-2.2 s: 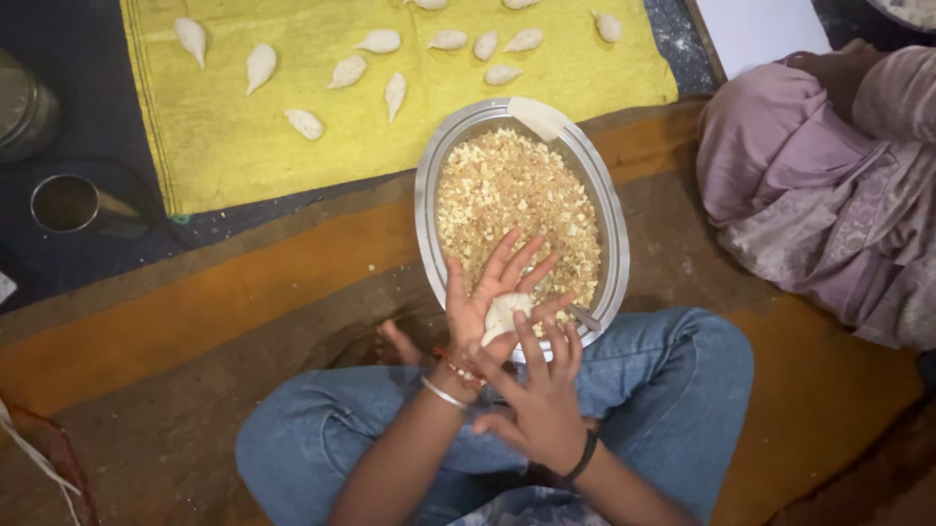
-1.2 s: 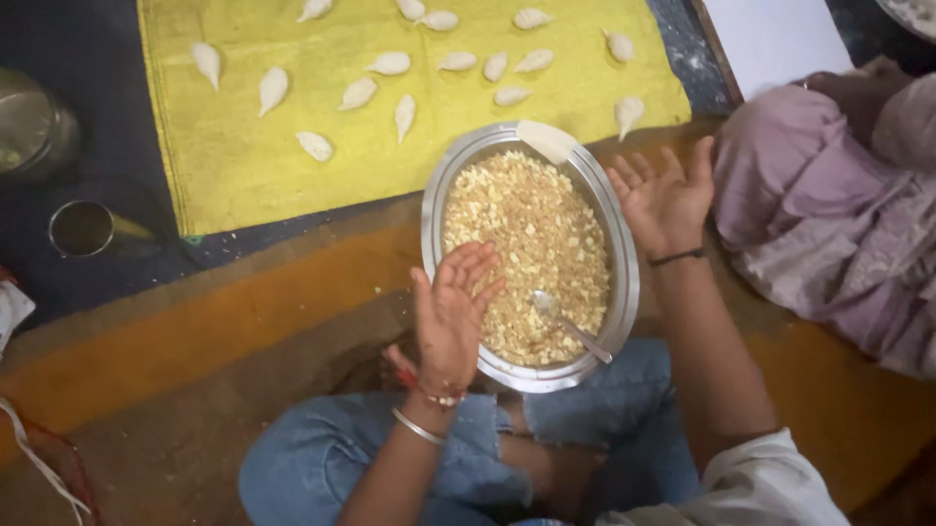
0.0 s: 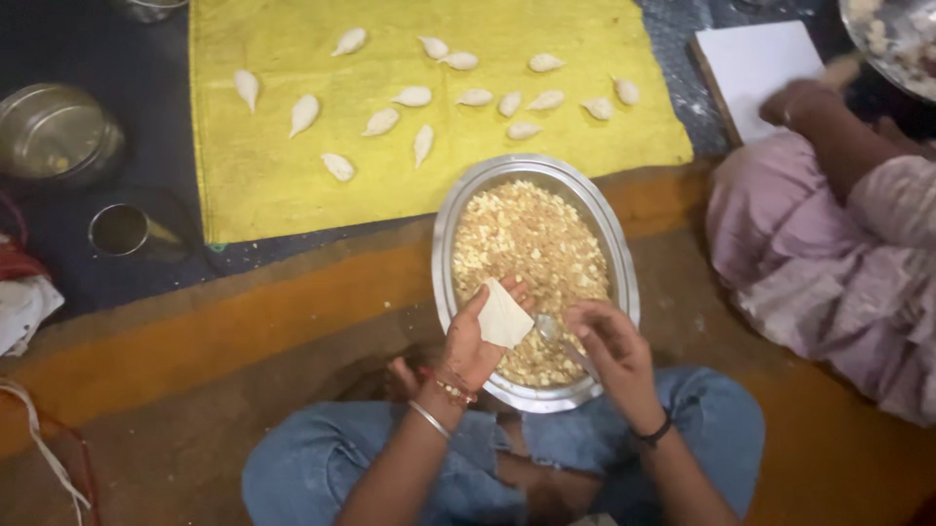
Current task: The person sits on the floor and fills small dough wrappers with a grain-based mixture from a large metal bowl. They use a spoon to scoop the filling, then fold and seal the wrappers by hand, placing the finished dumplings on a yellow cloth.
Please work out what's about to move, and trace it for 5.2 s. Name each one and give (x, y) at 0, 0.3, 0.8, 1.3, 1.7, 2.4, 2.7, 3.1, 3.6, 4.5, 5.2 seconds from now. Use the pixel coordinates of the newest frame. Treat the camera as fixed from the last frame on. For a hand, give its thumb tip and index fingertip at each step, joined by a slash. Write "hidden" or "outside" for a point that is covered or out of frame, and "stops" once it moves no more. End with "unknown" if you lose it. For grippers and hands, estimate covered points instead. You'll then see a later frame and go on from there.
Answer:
small piece of wrapper dough: (502, 316) (534, 336) (536, 332) (538, 335) (547, 341) (550, 339) (565, 336) (566, 334) (561, 328) (563, 323) (561, 318)
left hand: (484, 286)/(514, 278) (522, 307)/(553, 304) (529, 317)/(542, 329) (544, 340)/(541, 332) (544, 346)/(546, 337) (548, 356)/(545, 345) (551, 359)/(552, 349) (551, 354)/(553, 346) (533, 328)/(542, 316) (519, 313)/(526, 305) (531, 326)/(531, 292)
right hand: (573, 333)/(571, 308) (543, 340)/(551, 328) (553, 337)/(547, 330) (560, 338)/(552, 337) (570, 326)/(564, 325) (564, 335)/(558, 311) (586, 321)/(577, 298) (593, 319)/(583, 295) (587, 326)/(576, 299) (613, 328)/(599, 294) (609, 322)/(595, 288)

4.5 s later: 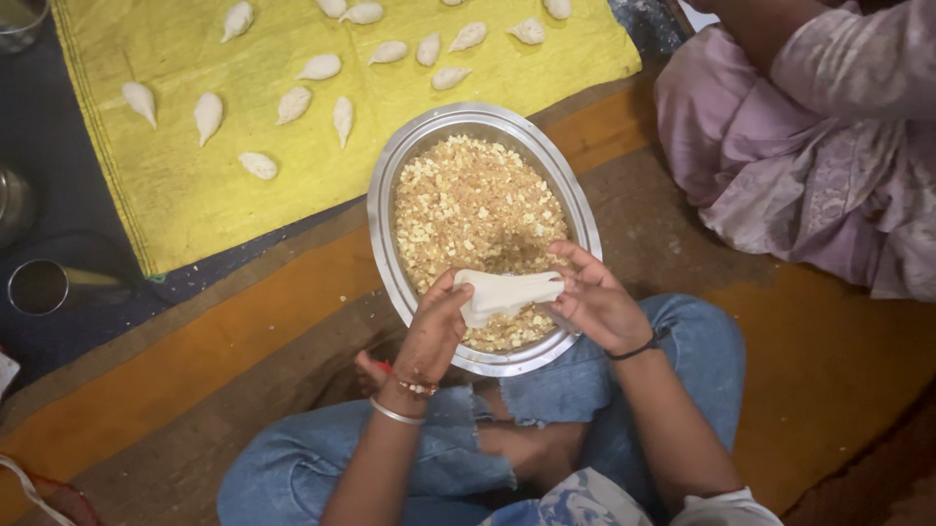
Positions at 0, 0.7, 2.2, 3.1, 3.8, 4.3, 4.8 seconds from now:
small piece of wrapper dough: (506, 292) (501, 288) (463, 323) hidden hidden hidden (468, 405)
left hand: (468, 288)/(476, 276) (481, 299)/(477, 263) (444, 289)/(474, 260) (463, 330)/(511, 280) (437, 306)/(511, 273) (503, 342)/(561, 319) (448, 320)/(449, 282)
right hand: (568, 284)/(550, 250) (562, 279)/(545, 244) (457, 325)/(444, 287) (502, 290)/(512, 214) (421, 337)/(448, 232) (409, 474)/(392, 379) (486, 366)/(449, 271)

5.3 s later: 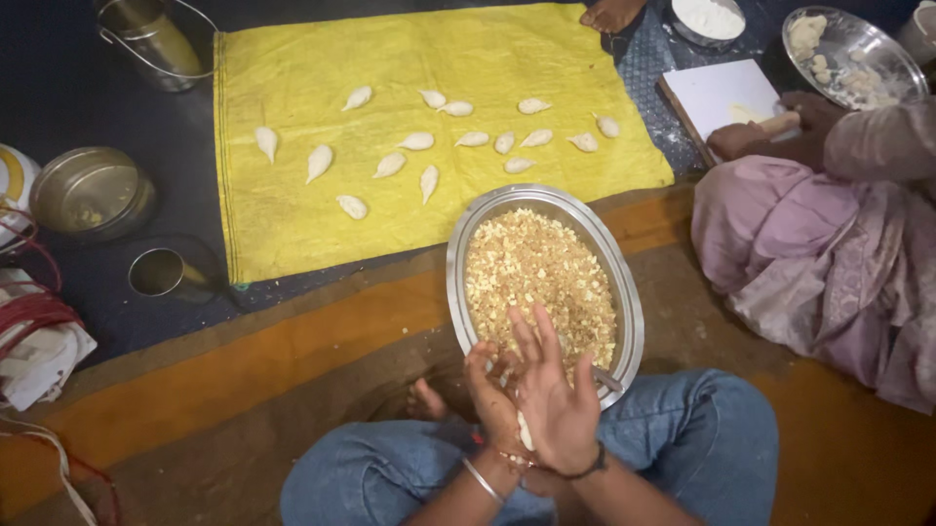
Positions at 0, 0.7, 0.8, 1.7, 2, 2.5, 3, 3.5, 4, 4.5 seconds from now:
small piece of wrapper dough: (525, 431) (524, 422) (521, 423) (590, 354) (593, 353) (586, 354) (553, 390) (548, 398) (542, 406) (536, 415)
left hand: (476, 352)/(491, 349) (476, 333)/(519, 321) (481, 334)/(523, 327) (489, 325)/(499, 325) (493, 327)/(500, 323) (497, 326)/(502, 320) (545, 333)/(589, 348) (502, 349)/(528, 310) (521, 363)/(518, 315) (501, 352)/(493, 310)
right hand: (594, 351)/(532, 308) (529, 432)/(523, 408) (537, 428)/(528, 414) (598, 362)/(590, 333) (596, 352)/(586, 343) (585, 359)/(583, 333) (580, 368)/(576, 336) (495, 385)/(501, 336) (595, 348)/(580, 300) (574, 365)/(550, 321)

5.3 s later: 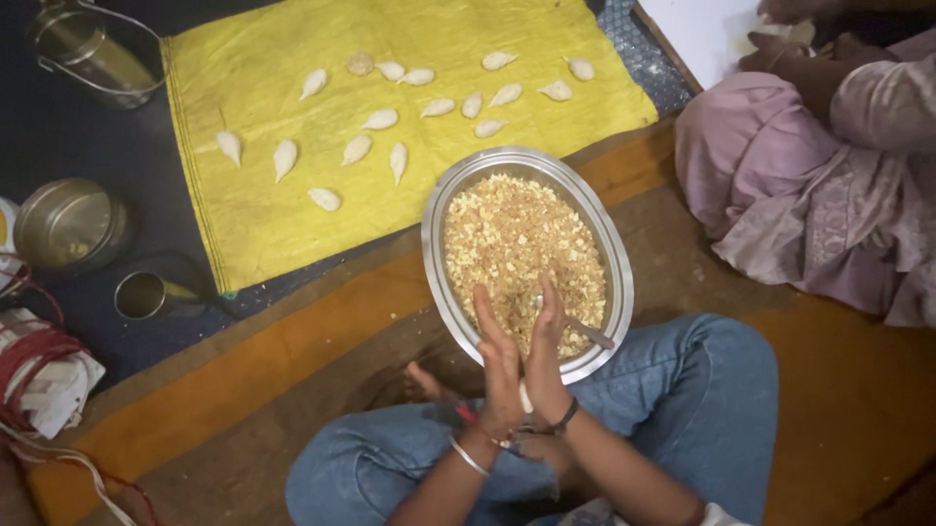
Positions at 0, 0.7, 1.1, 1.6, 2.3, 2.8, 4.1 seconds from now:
small piece of wrapper dough: (525, 397) (480, 389) (493, 365) (556, 273) (564, 266) (547, 245) (718, 20)
left hand: (477, 344)/(476, 286) (428, 313)/(478, 272) (429, 302)/(477, 274) (530, 317)/(538, 305) (532, 319)/(530, 306) (519, 307)/(522, 296) (506, 307)/(493, 287)
right hand: (548, 316)/(546, 277) (537, 313)/(505, 295) (519, 371)/(508, 356) (543, 325)/(546, 286) (546, 317)/(539, 308) (554, 301)/(534, 282) (745, 100)/(735, 111)

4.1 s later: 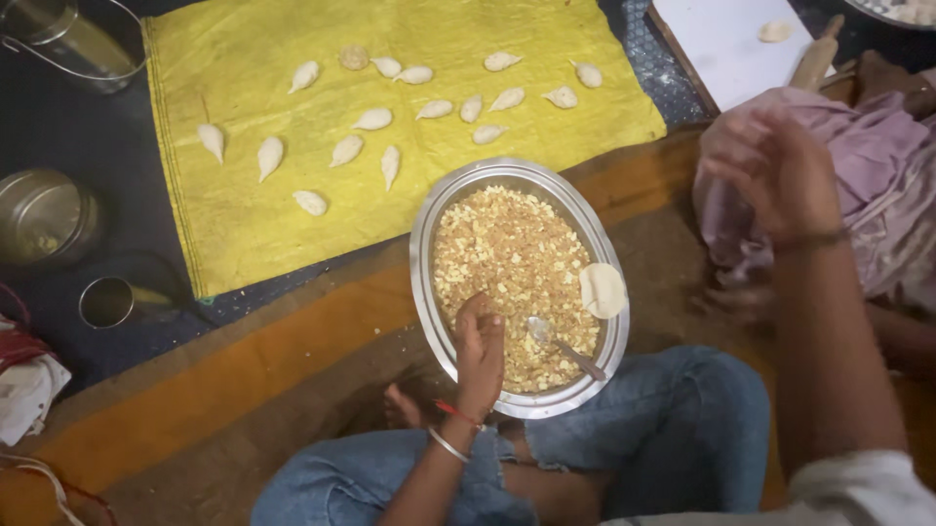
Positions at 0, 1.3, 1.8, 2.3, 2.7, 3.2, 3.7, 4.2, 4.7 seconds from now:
round flat dough wrapper: (603, 289) (595, 289) (544, 344) (544, 335) (541, 321) (499, 322) (504, 317) (531, 334) (532, 337)
left hand: (498, 321)/(485, 298) (527, 337)/(531, 334) (529, 334)/(540, 334) (510, 325)/(516, 325) (500, 314)/(535, 326) (488, 312)/(503, 305) (495, 315)/(509, 295) (529, 337)/(541, 315) (526, 344)/(533, 310)
right hand: (773, 111)/(760, 122) (611, 284)/(615, 275) (572, 322)/(564, 316) (569, 316)/(562, 313) (541, 351)/(533, 340) (571, 363)/(566, 344) (543, 352)/(537, 334) (553, 344)/(547, 330) (559, 338)/(556, 327)

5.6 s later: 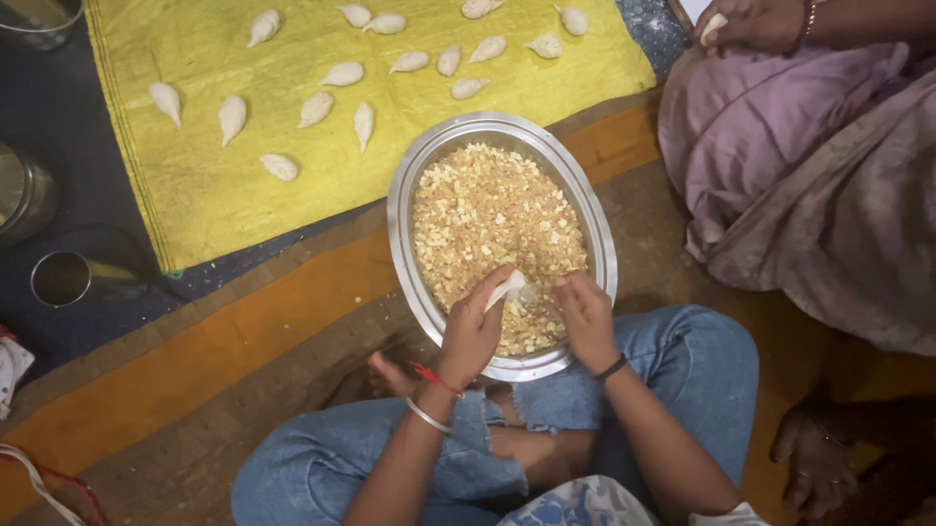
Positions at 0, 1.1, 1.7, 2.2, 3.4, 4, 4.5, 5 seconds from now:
left hand: (501, 297)/(509, 266) (508, 310)/(518, 270) (482, 287)/(506, 264) (520, 303)/(519, 272) (517, 302)/(518, 269) (514, 299)/(510, 268) (518, 300)/(507, 271) (499, 285)/(512, 268)
right hand: (558, 283)/(556, 295) (543, 294)/(541, 288) (641, 265)/(652, 264) (545, 304)/(546, 285) (552, 303)/(553, 296) (657, 279)/(670, 263) (652, 273)/(670, 267) (586, 285)/(569, 271)

